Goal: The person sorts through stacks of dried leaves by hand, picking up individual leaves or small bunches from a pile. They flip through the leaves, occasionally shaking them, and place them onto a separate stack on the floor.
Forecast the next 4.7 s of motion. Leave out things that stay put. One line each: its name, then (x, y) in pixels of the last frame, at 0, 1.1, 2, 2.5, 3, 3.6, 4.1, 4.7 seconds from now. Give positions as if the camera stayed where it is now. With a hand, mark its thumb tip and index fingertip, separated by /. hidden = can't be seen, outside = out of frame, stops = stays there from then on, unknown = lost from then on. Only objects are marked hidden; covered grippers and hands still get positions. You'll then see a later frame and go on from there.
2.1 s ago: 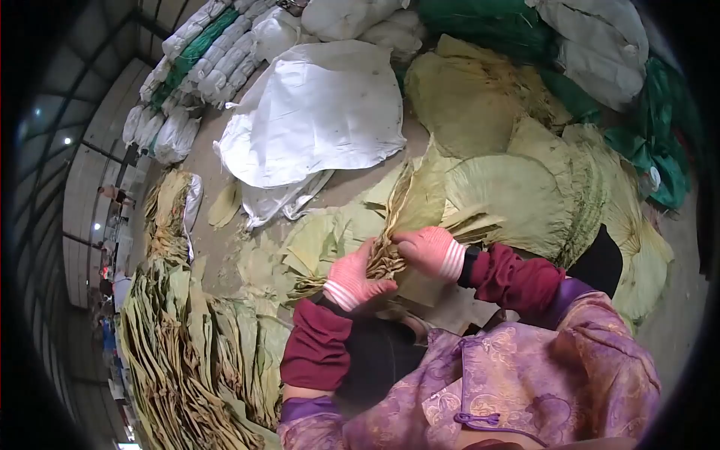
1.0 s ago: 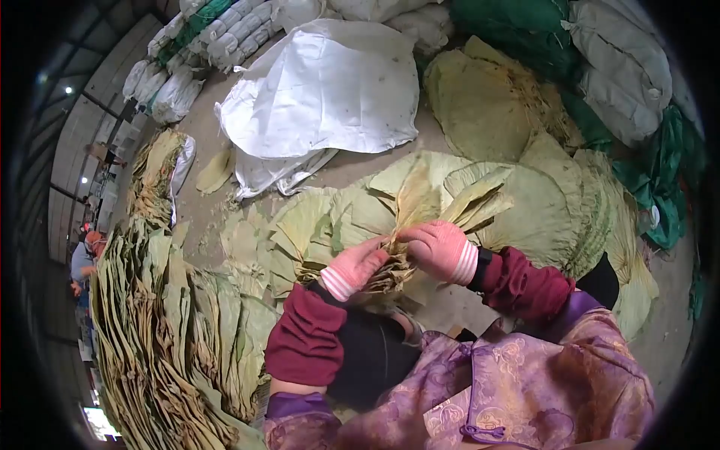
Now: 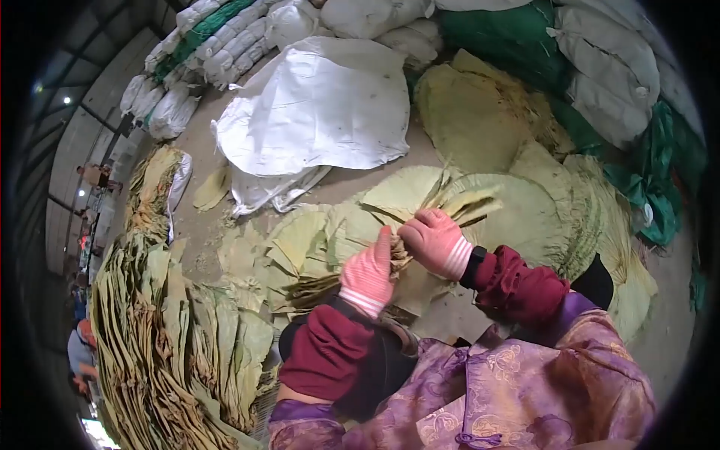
bunch of dried fan-shaped leaves with dark green edges: (399, 242) (300, 61) (365, 152) (378, 207) (366, 217) (435, 204) (411, 219) (444, 209)
left hand: (388, 270)/(384, 226) (350, 181)/(338, 142) (408, 234)/(401, 213) (384, 249)/(382, 234) (382, 246)/(381, 231) (396, 254)/(394, 238) (389, 256)/(390, 244) (355, 260)/(377, 228)
right hand: (411, 245)/(405, 232) (491, 204)/(496, 140) (432, 237)/(428, 234) (447, 330)/(431, 297) (538, 241)/(570, 104) (524, 226)/(512, 164) (468, 228)/(469, 177) (511, 161)/(509, 156)

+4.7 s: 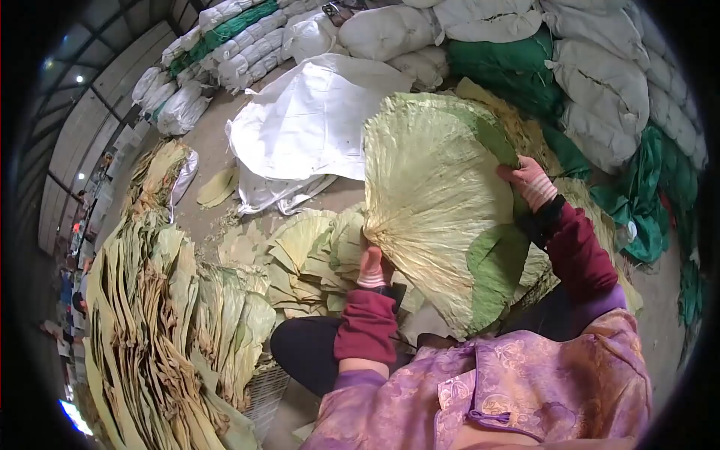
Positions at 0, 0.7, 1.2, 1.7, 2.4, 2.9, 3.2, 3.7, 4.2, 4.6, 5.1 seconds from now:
bunch of dried fan-shaped leaves with dark green edges: (441, 208) (355, 227) (335, 237) (357, 212) (333, 140) (59, 107) hidden hidden hidden hidden hidden
left hand: (362, 248)/(382, 225) (350, 261)/(377, 241) (346, 294)/(366, 275) (341, 283)/(362, 263) (266, 201)/(262, 188) unknown
right hand: (498, 171)/(497, 167) (373, 227)/(364, 222) (402, 233)/(390, 190) (380, 342)/(367, 266) (461, 297)/(485, 203) (471, 220)/(472, 176) (455, 228)/(455, 197) (481, 250)/(483, 240) (531, 218)/(539, 204) (545, 212)/(545, 216) (545, 241)/(554, 236)

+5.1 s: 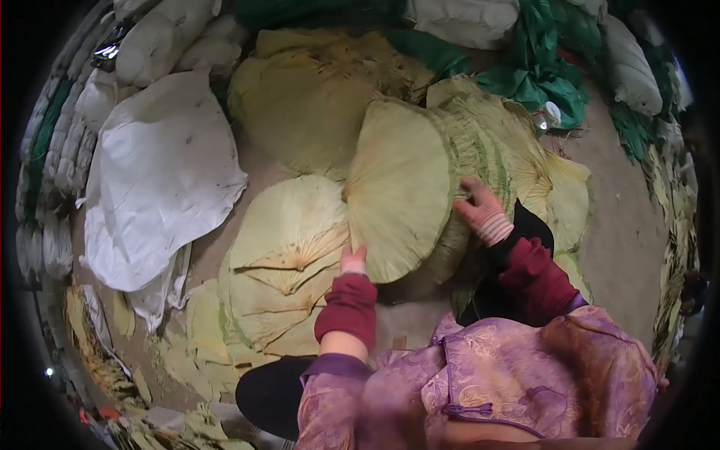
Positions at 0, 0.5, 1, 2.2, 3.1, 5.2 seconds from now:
stack of pale green dried fan-shaped leaves: (416, 191) (421, 196) (385, 203) (375, 205) (361, 206) (219, 353)
left hand: (367, 245)/(362, 240) (383, 246)/(349, 229) (352, 218)/(356, 212) (374, 228)/(385, 215) (385, 240)/(379, 222) (253, 331)/(271, 271)
right hand: (457, 204)/(467, 186) (506, 151)/(527, 158) (413, 202)/(410, 159) (393, 209)/(391, 194) (369, 231)/(384, 198) (267, 443)/(335, 424)

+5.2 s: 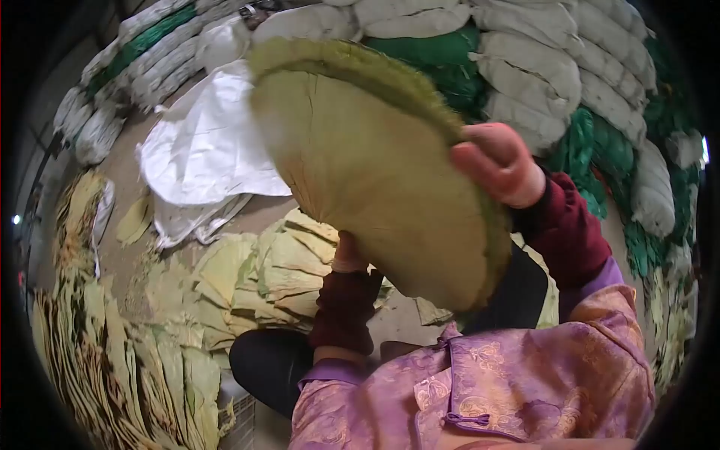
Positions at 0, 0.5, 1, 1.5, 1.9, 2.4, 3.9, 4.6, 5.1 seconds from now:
stack of pale green dried fan-shaped leaves: (377, 174) (421, 231) (412, 262) (407, 264) (404, 266) (406, 265) (409, 269) (410, 268) (416, 278)
left hand: (341, 227)/(369, 202) (388, 242)/(380, 227) (387, 287)/(371, 268) (377, 281)/(365, 266) (384, 287)/(367, 264) (385, 288)/(368, 263) (383, 255)/(379, 256) (379, 250)/(384, 251) (407, 288)/(382, 242)
right hand: (453, 153)/(472, 167) (450, 253)/(452, 229) (409, 275)/(405, 266) (408, 270)/(407, 264) (401, 262)/(398, 247) (405, 260)/(400, 246) (418, 261)/(410, 253) (417, 265)/(407, 249) (415, 274)/(408, 257)

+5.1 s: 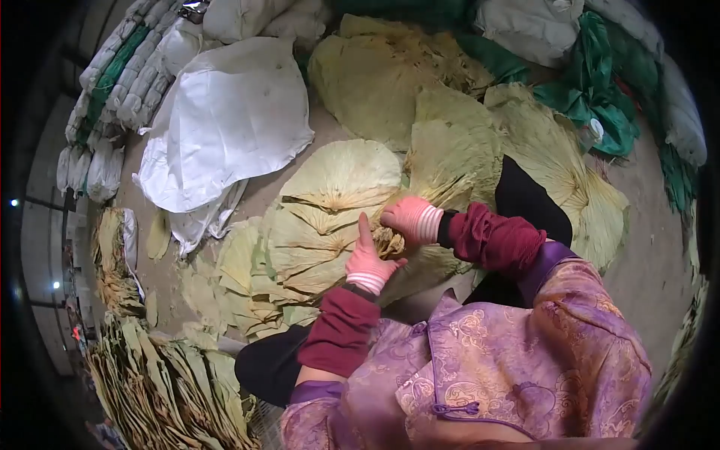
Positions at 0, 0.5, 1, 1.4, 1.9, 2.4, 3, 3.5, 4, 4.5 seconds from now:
stack of pale green dried fan-shaped leaves: (405, 247) (310, 190) (264, 245) (269, 239) (326, 208) (409, 145) (377, 140) stops
left hand: (398, 259)/(357, 215) (260, 246)/(265, 230) (260, 279)/(288, 238) (264, 287)/(292, 243) (305, 236)/(331, 209) (417, 159)/(398, 143) (362, 147)/(360, 147) (363, 137)/(352, 144) (355, 136)/(348, 141) (355, 148)/(371, 139)
right hand: (404, 243)/(392, 224) (424, 140)/(453, 50) (350, 314)/(301, 165) (299, 300)/(287, 146) (372, 198)/(340, 116) (423, 134)/(401, 91) (358, 137)/(368, 108) (364, 129)/(366, 131) (369, 127)/(373, 131) (384, 128)/(385, 134)

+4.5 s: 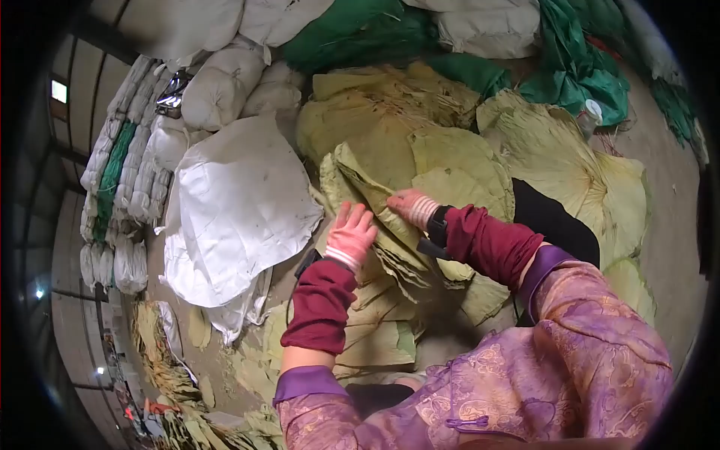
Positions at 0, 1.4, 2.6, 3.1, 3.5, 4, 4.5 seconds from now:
stack of pale green dried fan-shaped leaves: (380, 219) (374, 211) (366, 229) (373, 226) (354, 240) (295, 216) hidden
left hand: (364, 233)/(376, 219) (359, 200)/(356, 218) (365, 213)/(338, 217) (352, 217)/(348, 222) (316, 269)/(324, 285) (308, 385)/(313, 380) (327, 390)/(329, 375)
right hand: (387, 202)/(389, 205) (366, 208)/(362, 203) (355, 205)/(364, 207) (365, 215)/(372, 192) (393, 181)/(389, 179) (255, 128)/(245, 133) unknown

